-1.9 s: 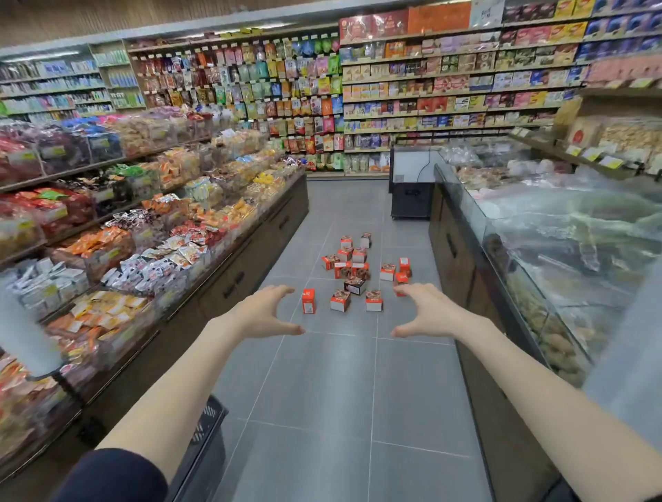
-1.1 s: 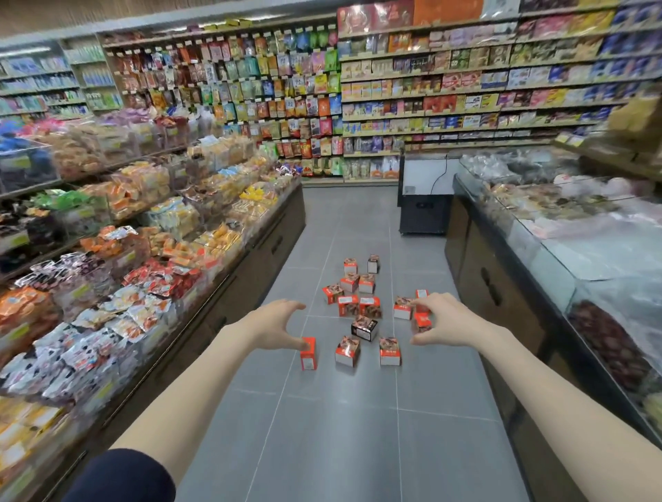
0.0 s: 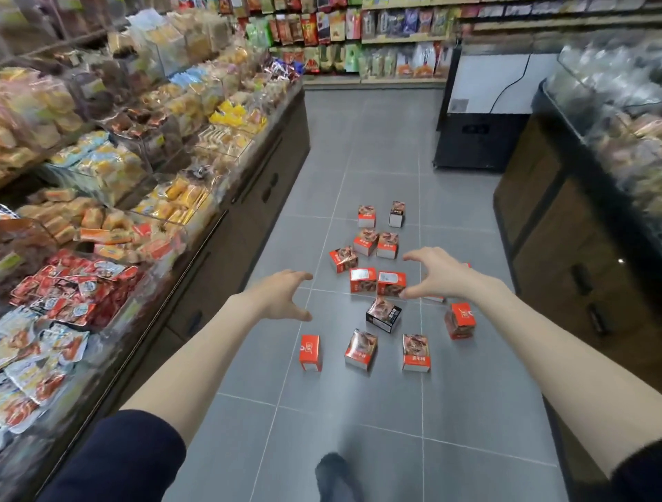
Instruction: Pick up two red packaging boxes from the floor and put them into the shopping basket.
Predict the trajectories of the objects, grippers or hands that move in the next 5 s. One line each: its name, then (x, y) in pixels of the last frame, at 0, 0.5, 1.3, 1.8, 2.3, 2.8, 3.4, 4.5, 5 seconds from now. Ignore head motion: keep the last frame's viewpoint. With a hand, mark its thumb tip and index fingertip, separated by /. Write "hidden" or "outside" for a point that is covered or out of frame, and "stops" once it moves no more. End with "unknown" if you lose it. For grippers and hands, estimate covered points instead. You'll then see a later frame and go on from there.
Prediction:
red packaging box: (361, 350) (361, 350) (361, 350) (361, 350) (359, 355) (358, 359) (358, 361) (331, 346) (299, 298)
red packaging box: (310, 352) (310, 352) (310, 352) (310, 352) (310, 352) (310, 352) (310, 351) (295, 363) (246, 337)
left hand: (312, 315)/(310, 272) (329, 275)/(335, 247) (352, 322)/(358, 302) (353, 349)/(363, 324) (347, 357)/(358, 335) (344, 356)/(352, 345) (326, 346)/(297, 339) (300, 353)/(287, 349) (249, 326)/(231, 309)
right hand: (402, 293)/(400, 255) (386, 262)/(395, 243) (378, 312)/(385, 302) (369, 332)/(376, 322) (363, 339)/(370, 326) (350, 355)/(360, 341) (350, 355)/(362, 342) (325, 342)/(328, 327) (290, 295)/(288, 276)

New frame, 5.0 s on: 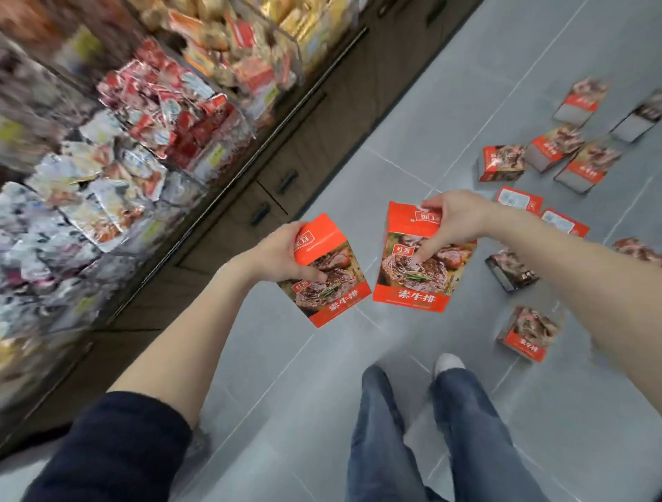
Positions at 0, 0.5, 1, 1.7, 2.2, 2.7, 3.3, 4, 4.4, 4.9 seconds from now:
red packaging box: (422, 259) outside hidden outside outside outside outside (105, 491) (109, 488) (107, 493)
red packaging box: (324, 271) outside hidden hidden outside outside outside outside outside outside
left hand: (328, 280)/(315, 228) outside/(109, 391) unknown
right hand: (410, 260)/(418, 209) (331, 429)/(254, 274) unknown

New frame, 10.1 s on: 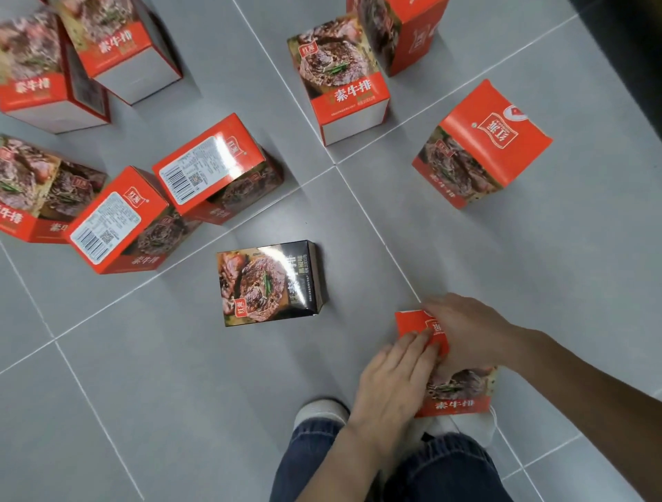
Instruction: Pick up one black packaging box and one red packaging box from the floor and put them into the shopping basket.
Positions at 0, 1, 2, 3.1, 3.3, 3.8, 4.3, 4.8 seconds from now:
red packaging box: (447, 364) (361, 269) (383, 284) hidden hidden hidden hidden hidden
black packaging box: (270, 283) (290, 285) (291, 299) hidden hidden hidden hidden hidden
left hand: (429, 386)/(434, 342) (289, 295)/(252, 282) (284, 315)/(259, 296) unknown
right hand: (429, 378)/(417, 320) (344, 302)/(351, 231) (366, 321)/(380, 237) unknown

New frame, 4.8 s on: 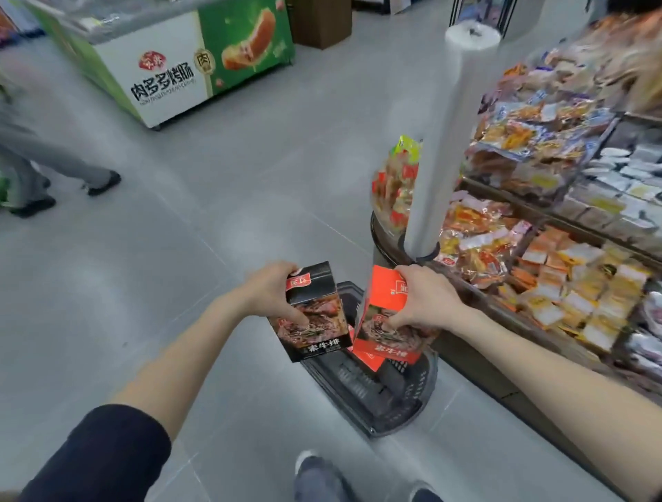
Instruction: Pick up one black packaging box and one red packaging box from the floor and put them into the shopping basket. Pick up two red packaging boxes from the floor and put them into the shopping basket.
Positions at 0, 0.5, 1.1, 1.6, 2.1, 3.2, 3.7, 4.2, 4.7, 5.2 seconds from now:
red packaging box: (394, 315) (346, 296) (350, 332) (354, 363) (353, 366) (320, 334) hidden hidden hidden hidden
black packaging box: (311, 312) (315, 284) (333, 327) (340, 356) (339, 361) (303, 321) hidden hidden hidden hidden
left hand: (310, 324)/(299, 284) (303, 285)/(321, 258) (322, 324)/(343, 303) (332, 355)/(347, 337) (324, 360)/(343, 342) (352, 317)/(384, 295) outside unknown
right hand: (381, 327)/(394, 284) (336, 310)/(370, 291) (339, 346)/(365, 328) (346, 379)/(364, 360) (343, 382)/(360, 363) (366, 361)/(414, 355) outside unknown

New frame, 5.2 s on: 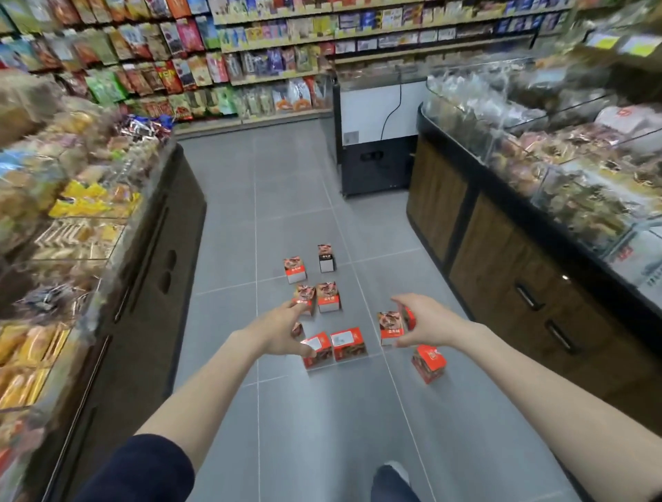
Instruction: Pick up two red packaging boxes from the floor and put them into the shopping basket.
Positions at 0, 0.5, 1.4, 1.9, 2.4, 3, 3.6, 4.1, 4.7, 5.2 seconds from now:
red packaging box: (349, 344) (349, 344) (349, 344) (350, 340) (352, 317) (359, 325) (373, 338) (357, 309) (317, 238) (270, 218)
red packaging box: (318, 351) (318, 351) (318, 351) (318, 351) (318, 351) (318, 351) (309, 346) (319, 316) (263, 248) (218, 255)
left hand: (316, 351)/(308, 304) (311, 294)/(304, 269) (348, 325)/(342, 304) (352, 348)/(346, 332) (348, 323)/(349, 306) (336, 340)/(332, 319) (327, 349)/(328, 341) (320, 319)/(311, 305) (262, 245)/(248, 235) (220, 244)/(184, 234)
right hand: (393, 342)/(392, 295) (367, 282)/(367, 256) (374, 316)/(377, 301) (379, 340)/(381, 323) (357, 325)/(357, 299) (359, 330)/(362, 311) (374, 341)/(377, 323) (359, 312)/(360, 295) (319, 237)/(310, 219) (279, 213)/(251, 195)

